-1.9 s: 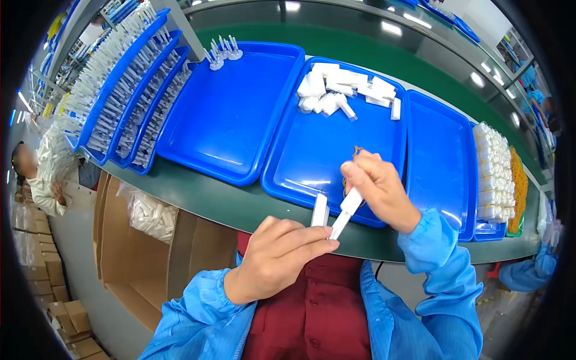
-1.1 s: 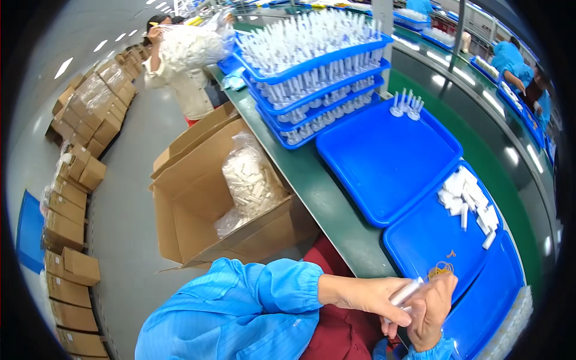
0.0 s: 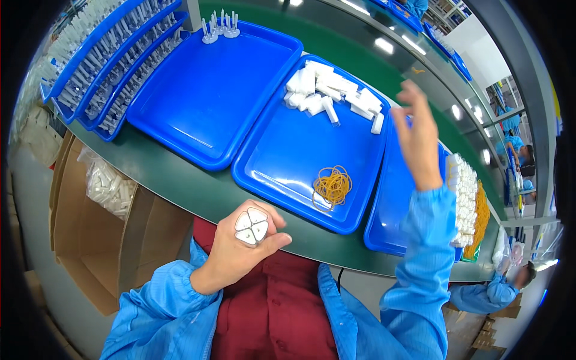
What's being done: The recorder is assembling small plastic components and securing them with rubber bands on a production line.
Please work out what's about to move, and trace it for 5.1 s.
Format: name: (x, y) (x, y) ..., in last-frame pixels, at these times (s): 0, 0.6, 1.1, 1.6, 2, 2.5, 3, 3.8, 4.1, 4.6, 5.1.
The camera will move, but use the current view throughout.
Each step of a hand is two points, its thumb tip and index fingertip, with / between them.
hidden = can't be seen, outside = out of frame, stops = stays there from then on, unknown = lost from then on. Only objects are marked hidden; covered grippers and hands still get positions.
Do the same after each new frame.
white wedge bundle on pronged base: (252, 226) (255, 211) (313, 226) (250, 171) (319, 237) (306, 234) (320, 231) (373, 242) (464, 261) (459, 252) (461, 253)
yellow rubber band: hidden (358, 163) (349, 218) (328, 174) (307, 251) (310, 254) (295, 226) hidden hidden hidden hidden
left hand: (290, 233)/(272, 226) (291, 219)/(275, 211) (334, 250)/(328, 241) (292, 173)/(284, 162) (310, 230)/(323, 168) (303, 219)/(325, 222) (315, 237)/(316, 166) (354, 281)/(344, 191) (314, 223)/(311, 180) (304, 217)/(305, 183) (287, 205)/(286, 176)
right hand: (394, 109)/(405, 86) (362, 176)/(365, 175) (318, 233)/(339, 189) (460, 197)/(440, 161) (292, 268)/(321, 192) (302, 279)/(312, 221) (295, 238)/(316, 209) (348, 245)/(385, 225) (463, 262)/(472, 266) (458, 251)/(470, 251) (446, 246)/(446, 248)

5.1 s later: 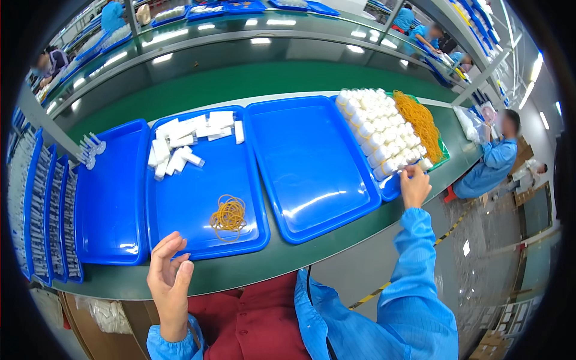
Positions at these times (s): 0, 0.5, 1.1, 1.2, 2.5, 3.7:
white wedge bundle on pronged base: (97, 145) (97, 145) (93, 140) (93, 139) (195, 275) (165, 266)
white plastic wedge: (193, 159) (193, 159) (204, 175) (205, 174) (216, 228) (174, 250)
left hand: (189, 261)/(178, 239) (157, 250)/(150, 232) (106, 153)/(106, 148) (106, 152)/(107, 147) (216, 284)/(202, 280) (191, 276)/(177, 272)
right hand: (404, 171)/(406, 172) (411, 151)/(410, 146) (218, 185)/(212, 178) (219, 188)/(215, 182) (223, 224)/(220, 196) (206, 180)/(201, 169)

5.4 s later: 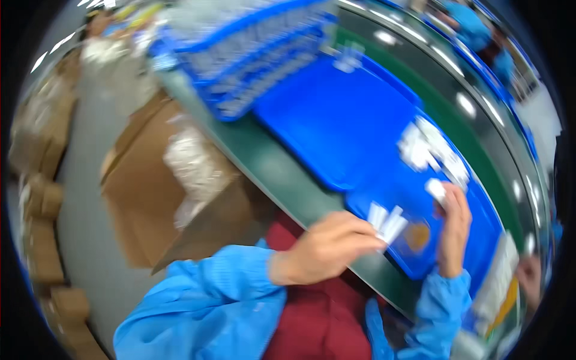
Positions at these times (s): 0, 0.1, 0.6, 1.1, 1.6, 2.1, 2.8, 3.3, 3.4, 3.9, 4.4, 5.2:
white wedge bundle on pronged base: (385, 225) (395, 248) (398, 265) (395, 222) (393, 238) (406, 247) (369, 274) (362, 250) (373, 242) (411, 260) (415, 256) (429, 287)
yellow rubber band: hidden hidden hidden hidden hidden hidden hidden (433, 235) (443, 231) (433, 264) (393, 287) (408, 273)
white plastic wedge: (436, 190) (424, 233) (399, 273) (396, 220) hidden hidden hidden hidden hidden hidden hidden hidden
white plastic wedge: hidden hidden hidden hidden (427, 208) (403, 254) hidden hidden hidden hidden hidden hidden
left hand: (371, 251)/(382, 245) (364, 267)/(381, 265) (367, 285)/(384, 285) (367, 243)/(376, 235) (359, 263)/(379, 262) (368, 269)/(385, 259) (368, 290)/(368, 284) (370, 267)/(362, 259) (384, 258)/(374, 246) (404, 287)/(400, 276) (400, 253)/(396, 262) (398, 296)/(422, 235)
right hand: (444, 198)/(438, 195) (440, 209)/(423, 221) (403, 248)/(407, 259) (428, 165)/(427, 149) (435, 206)/(435, 186) (391, 260)/(415, 230) (345, 299)/(372, 256) (443, 241)/(447, 240) (443, 244)/(447, 241) (418, 261)/(459, 235) (399, 304)/(403, 290) (401, 288)/(432, 267)

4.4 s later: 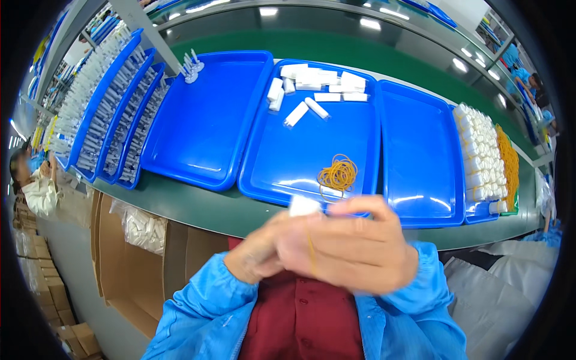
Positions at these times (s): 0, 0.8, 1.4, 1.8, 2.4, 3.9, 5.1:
white wedge bundle on pronged base: (305, 210) (342, 228) (457, 210) (479, 212) stops
white wedge bundle on pronged base: (189, 73) (189, 73) (189, 73) (189, 73) (187, 64) (308, 219) (314, 229)
yellow rubber band: (311, 250) (331, 224) hidden hidden hidden hidden hidden
white plastic wedge: (317, 108) (317, 108) (317, 108) (317, 108) (317, 108) (326, 211) hidden
white plastic wedge: hidden hidden hidden hidden hidden (328, 103) (324, 219)
left hand: (307, 211)/(315, 219) (344, 249)/(330, 176) (361, 255)/(350, 186) (295, 201)/(288, 163) (196, 72)/(195, 68) (306, 239)/(308, 231) (306, 247)/(310, 233)
right hand: (318, 267)/(301, 254) (333, 243)/(349, 205) (447, 216)/(470, 203) (478, 211)/(487, 206) (337, 122)/(338, 112) (329, 215)/(332, 177) (326, 197)/(344, 200)

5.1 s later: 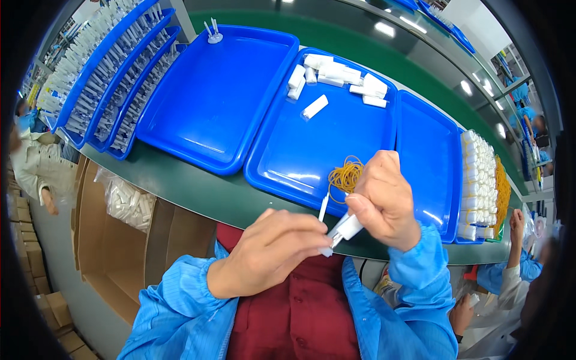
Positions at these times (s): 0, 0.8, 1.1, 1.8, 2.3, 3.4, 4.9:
white wedge bundle on pronged base: (329, 232) (304, 206) (314, 211) (310, 197) (288, 184) (346, 226) hidden
white plastic wedge: (315, 107) (335, 152) (347, 167) (322, 197) (298, 185) hidden hidden
white plastic wedge: hidden hidden hidden hidden (356, 120) (343, 230) hidden
left hand: (311, 248)/(322, 235) (289, 234)/(308, 229) (301, 243)/(319, 232) (297, 222)/(298, 213) (277, 210)/(285, 203) (299, 256)/(324, 254) (281, 223)/(299, 202)
right hand: (343, 200)/(359, 205) (330, 140)/(327, 128) (345, 157)/(342, 138) (317, 191)/(319, 166) (366, 130)/(367, 121) (341, 204)/(345, 205) (303, 243)/(343, 217)

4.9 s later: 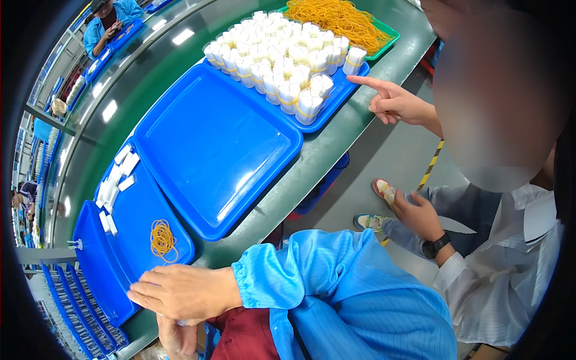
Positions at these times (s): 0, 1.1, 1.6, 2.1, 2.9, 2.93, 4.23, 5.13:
white wedge bundle on pronged base: hidden (156, 302) (148, 301) (146, 296) (109, 280) (107, 277) (144, 304) (145, 299)
yellow rubber band: hidden hidden hidden hidden hidden hidden (120, 250) (141, 288)
left hand: (167, 310)/(169, 285) (162, 299)/(160, 281) (149, 290)/(152, 294) (149, 287)/(153, 289) (117, 261)/(117, 259) (117, 261)/(115, 258) (156, 288)/(131, 275) (135, 294)/(143, 262)
right hand: (174, 314)/(146, 296) (187, 318)/(138, 285) (153, 239)/(155, 235) (136, 221)/(135, 217) (117, 241)/(121, 237) (115, 243)/(118, 239) (107, 241)/(99, 203) (159, 326)/(123, 274)

